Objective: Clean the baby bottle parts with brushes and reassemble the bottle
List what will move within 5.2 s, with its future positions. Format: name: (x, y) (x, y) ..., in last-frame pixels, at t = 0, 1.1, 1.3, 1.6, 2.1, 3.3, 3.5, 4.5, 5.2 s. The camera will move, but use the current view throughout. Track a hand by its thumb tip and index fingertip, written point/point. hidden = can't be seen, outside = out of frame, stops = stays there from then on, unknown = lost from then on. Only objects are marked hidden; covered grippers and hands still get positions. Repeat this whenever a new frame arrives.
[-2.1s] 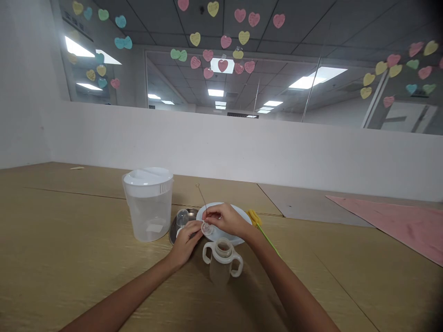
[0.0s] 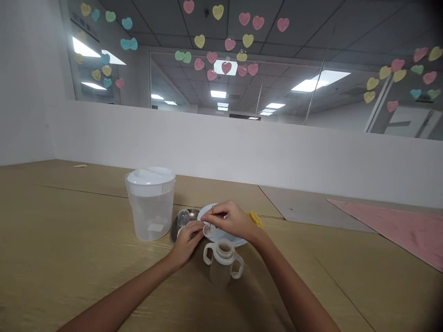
right hand: (204, 217)/(209, 228) (198, 223)/(207, 237) (200, 224)/(210, 237) (199, 225)/(211, 236) (202, 228)/(212, 237) (200, 225)/(211, 237) (200, 229)/(205, 238) (207, 234)/(203, 233) (205, 230)/(202, 232)

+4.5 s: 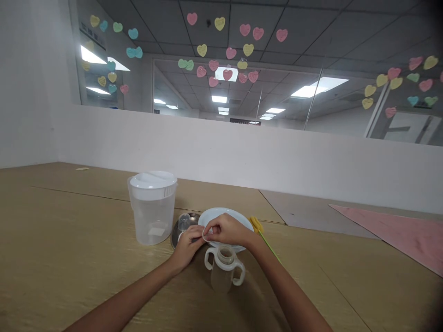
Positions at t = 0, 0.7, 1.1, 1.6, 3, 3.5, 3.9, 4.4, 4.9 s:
thin wire straw brush: hidden hidden hidden hidden hidden hidden (207, 231) (187, 231) (222, 211)
right hand: (208, 239)/(204, 238) (206, 235)/(203, 236) (207, 237)/(204, 239) (205, 232)/(204, 234) (202, 229)/(210, 240) (199, 224)/(213, 238) (204, 217)/(216, 234) (218, 209)/(218, 223) (230, 196)/(229, 201)

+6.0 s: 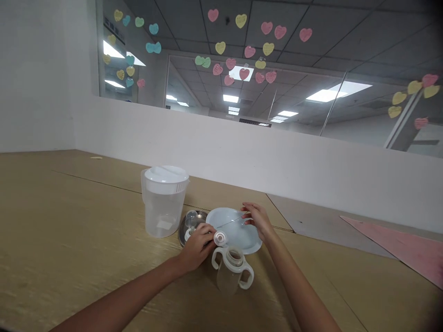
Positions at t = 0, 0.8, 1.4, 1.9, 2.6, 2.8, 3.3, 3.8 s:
bottle straw with clear disc: (219, 239) (217, 236) (227, 216) (245, 226) (239, 230) (243, 230) (247, 237) (235, 263)
left hand: (219, 240)/(222, 244) (219, 234)/(221, 240) (227, 217)/(230, 215) (236, 273)/(232, 249) (234, 259)/(232, 244) (235, 265)/(230, 238) (235, 269)/(229, 243) (216, 243)/(217, 232)
right hand: (245, 204)/(244, 205) (241, 206)/(240, 204) (226, 209)/(222, 207) (241, 205)/(238, 206) (238, 216)/(235, 215) (241, 214)/(239, 214) (240, 223)/(240, 223) (228, 255)/(235, 244)

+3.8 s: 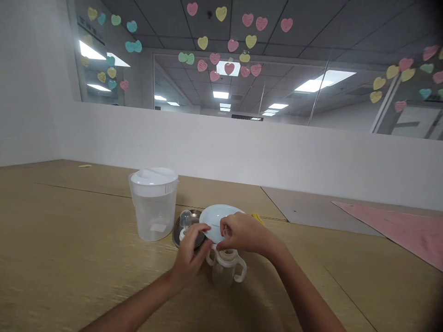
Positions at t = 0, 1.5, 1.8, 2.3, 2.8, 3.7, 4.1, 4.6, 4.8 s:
nipple with white screw collar: (184, 233) (233, 217) (238, 222) (252, 228) (227, 240) (225, 246) stops
left hand: (208, 239)/(209, 229) (226, 218)/(232, 217) (238, 229)/(244, 228) (227, 267)/(221, 230) (225, 265)/(218, 231) (227, 267)/(218, 245) (220, 261)/(216, 232) (221, 262)/(217, 236) (226, 263)/(222, 237)
right hand: (220, 250)/(227, 239) (225, 217)/(214, 199) (243, 223)/(232, 216) (242, 219)/(243, 225) (220, 241)/(223, 232) (235, 249)/(233, 246) (222, 270)/(218, 265) (219, 283)/(209, 280) (235, 254)/(236, 234)

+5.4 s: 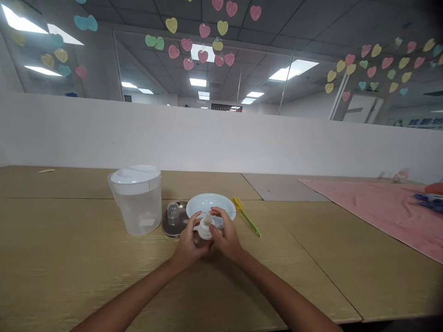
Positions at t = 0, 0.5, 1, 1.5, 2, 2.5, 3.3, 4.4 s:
clear dome bottle cap: (173, 211) (173, 211) (173, 211) (174, 211) (177, 214) (200, 235) (211, 224) (210, 223)
left hand: (211, 240)/(203, 213) (209, 241)/(202, 213) (210, 239)/(202, 213) (175, 213)/(179, 200) (179, 216)/(175, 199) (198, 245)/(196, 246) (209, 244)/(203, 217) (203, 243)/(202, 218)
right hand: (213, 224)/(213, 210) (198, 227)/(205, 225) (202, 227)/(209, 223) (201, 231)/(206, 223) (201, 233)/(209, 217) (209, 243)/(208, 234) (207, 233)/(213, 212) (204, 232)/(212, 211)

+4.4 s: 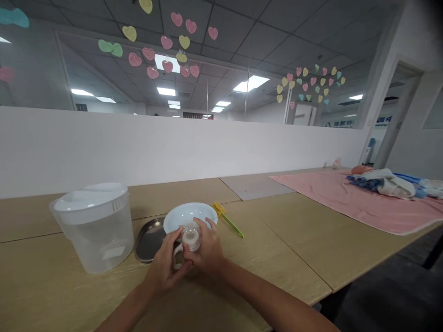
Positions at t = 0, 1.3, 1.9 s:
baby bottle with two handles: (190, 256) (199, 267) (195, 261)
nipple with white screw collar: (191, 238) (200, 249) (197, 244)
clear dome bottle cap: (191, 234) (214, 215) (203, 229)
left hand: (185, 258)/(181, 230) (198, 274)/(189, 239) (196, 269)/(191, 236)
right hand: (185, 246)/(192, 220) (210, 230)/(221, 208) (203, 225)/(201, 211)

